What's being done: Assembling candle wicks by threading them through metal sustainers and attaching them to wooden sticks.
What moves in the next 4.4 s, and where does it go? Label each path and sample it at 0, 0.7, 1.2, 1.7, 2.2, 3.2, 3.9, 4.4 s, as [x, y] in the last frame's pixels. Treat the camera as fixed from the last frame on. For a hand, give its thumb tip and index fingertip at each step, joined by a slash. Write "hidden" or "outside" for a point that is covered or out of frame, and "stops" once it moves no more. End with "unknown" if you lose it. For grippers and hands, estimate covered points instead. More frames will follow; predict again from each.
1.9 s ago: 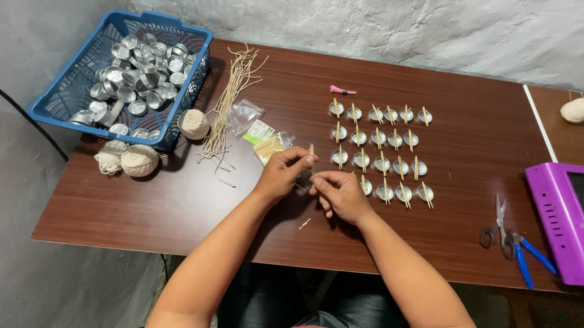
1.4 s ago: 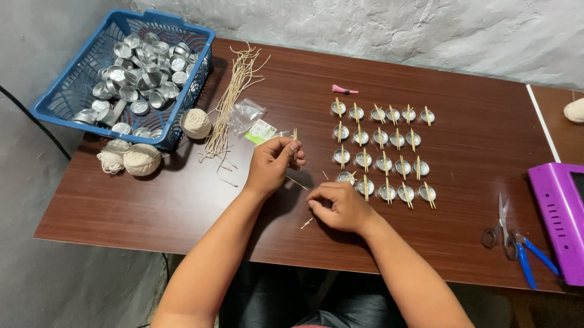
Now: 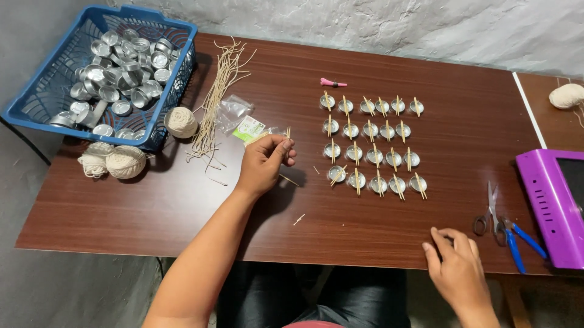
pair of wooden sticks with wick: [288, 137] [289, 136] [312, 156] [311, 155] [317, 163] [318, 167] [321, 164] [322, 163]
left hand: [289, 142]/[292, 148] [291, 142]/[293, 147] [310, 159]/[314, 162] [308, 159]/[314, 162] [314, 166]/[318, 171] [315, 168]/[318, 172] [314, 167]/[319, 167] [317, 167]/[321, 168]
right hand: [427, 247]/[433, 230] [418, 276]/[413, 261] [374, 196]/[370, 188] [332, 155]/[327, 152] [342, 168]/[340, 163] [316, 164]/[314, 159] stops

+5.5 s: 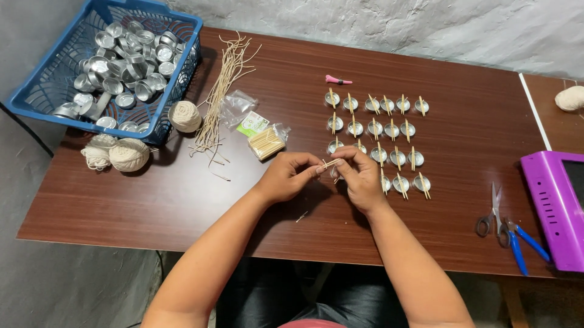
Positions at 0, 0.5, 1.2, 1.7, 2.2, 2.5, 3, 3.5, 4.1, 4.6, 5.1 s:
pair of wooden sticks with wick: [329, 164] [329, 162] [329, 159] [329, 155] [332, 166] [337, 174] [339, 159] [335, 155] [330, 162] [333, 167] [335, 169]
left hand: [322, 167]/[325, 170] [321, 167]/[321, 163] [318, 163]/[327, 157] [311, 160]/[323, 153] [312, 174]/[324, 175] [320, 177]/[335, 180] [316, 165]/[331, 162] [314, 159]/[326, 156] [316, 165]/[329, 163] [317, 171]/[328, 174] [319, 172]/[330, 174]
right hand: [338, 158]/[333, 156] [330, 162]/[325, 158] [328, 162]/[325, 158] [329, 161]/[330, 149] [331, 166]/[330, 154] [336, 170]/[336, 158] [334, 165]/[339, 150] [331, 164]/[341, 149] [330, 162]/[326, 158] [333, 162]/[329, 167] [336, 165]/[334, 169]

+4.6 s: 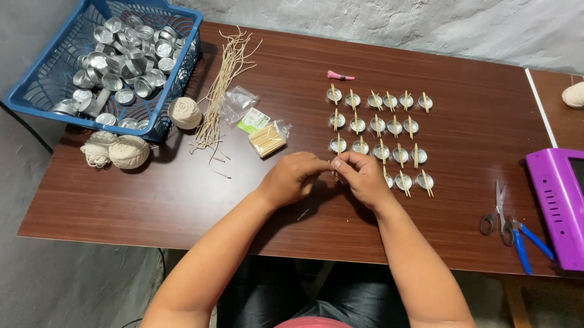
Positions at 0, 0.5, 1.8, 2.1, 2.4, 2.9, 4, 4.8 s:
left hand: [318, 168]/[329, 171] [321, 169]/[331, 172] [320, 164]/[321, 159] [321, 162]/[320, 156] [323, 165]/[322, 162] [326, 168]/[330, 169] [323, 167]/[325, 170] [324, 161]/[327, 159]
right hand: [335, 160]/[331, 164] [338, 162]/[336, 167] [330, 161]/[328, 159] [339, 159]/[335, 152] [339, 156]/[337, 156] [334, 159]/[332, 161] [328, 163]/[326, 162] [333, 158]/[334, 157]

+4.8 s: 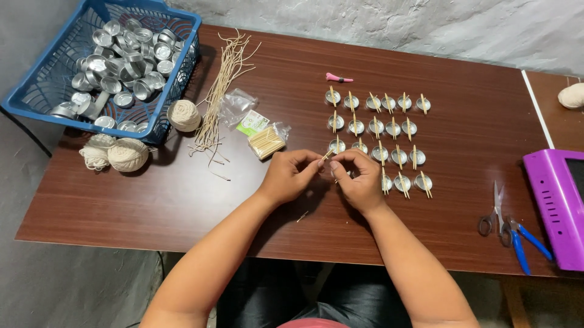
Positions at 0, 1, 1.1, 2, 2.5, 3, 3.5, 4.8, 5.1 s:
pair of wooden sticks with wick: [326, 157] [335, 160] [335, 160] [335, 161] [332, 159] [329, 167] [321, 168] [320, 156] [322, 158]
left hand: [323, 162]/[326, 160] [330, 170]/[331, 168] [330, 170]/[332, 169] [330, 170]/[332, 168] [329, 167]/[334, 167] [325, 168]/[331, 166] [316, 174]/[316, 170] [321, 161]/[319, 160] [322, 162]/[321, 160]
right hand: [331, 160]/[332, 159] [334, 163]/[336, 169] [335, 163]/[336, 169] [335, 166]/[337, 170] [341, 152]/[336, 149] [332, 158]/[330, 158] [324, 165]/[323, 163] [326, 166]/[329, 154] [326, 166]/[331, 155]

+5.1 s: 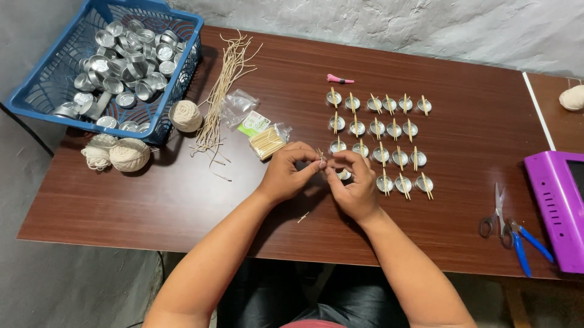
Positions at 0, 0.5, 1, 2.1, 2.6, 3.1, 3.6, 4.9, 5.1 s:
pair of wooden sticks with wick: [323, 159] [338, 154] [335, 154] [334, 158] [311, 164] [307, 166] [311, 171] [437, 125] [445, 129]
small aluminum tealight cup: hidden hidden hidden [237, 115] [306, 165] [306, 167] [308, 170] [433, 125] [442, 128]
left hand: [323, 163]/[322, 161] [201, 72]/[200, 73] [151, 103]/[139, 98] [242, 124]/[237, 94] [308, 177]/[291, 138] [309, 182]/[289, 141] [310, 185]/[292, 143] [312, 191]/[301, 149] [312, 192]/[302, 151]
right hand: [326, 167]/[332, 156] [336, 162]/[350, 152] [334, 164]/[347, 153] [329, 165]/[336, 163] [314, 174]/[315, 168] [313, 180]/[312, 175] [309, 184]/[321, 152] [422, 132]/[444, 116] [433, 135]/[451, 120]

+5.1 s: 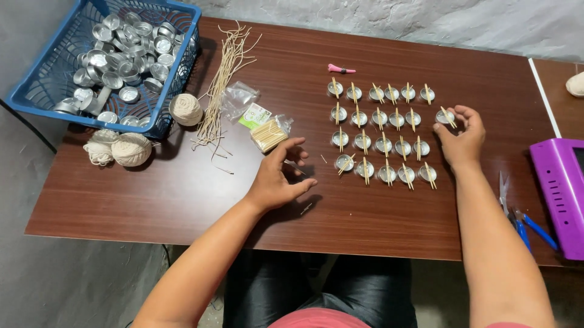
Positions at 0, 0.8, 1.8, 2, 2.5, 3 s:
pair of wooden sticks with wick: [448, 118] [438, 122] [433, 120] stops
small aluminum tealight cup: [445, 117] [434, 121] stops
left hand: [315, 183]/[304, 142] [315, 182]/[307, 145] [314, 180]/[307, 144] [314, 181]/[307, 145] [312, 179]/[304, 144] [271, 156]/[273, 146]
right hand: [436, 124]/[455, 108] [429, 126]/[446, 114] [436, 130]/[440, 122] [433, 130]/[441, 122] [433, 135]/[447, 111] [460, 132]/[474, 115]

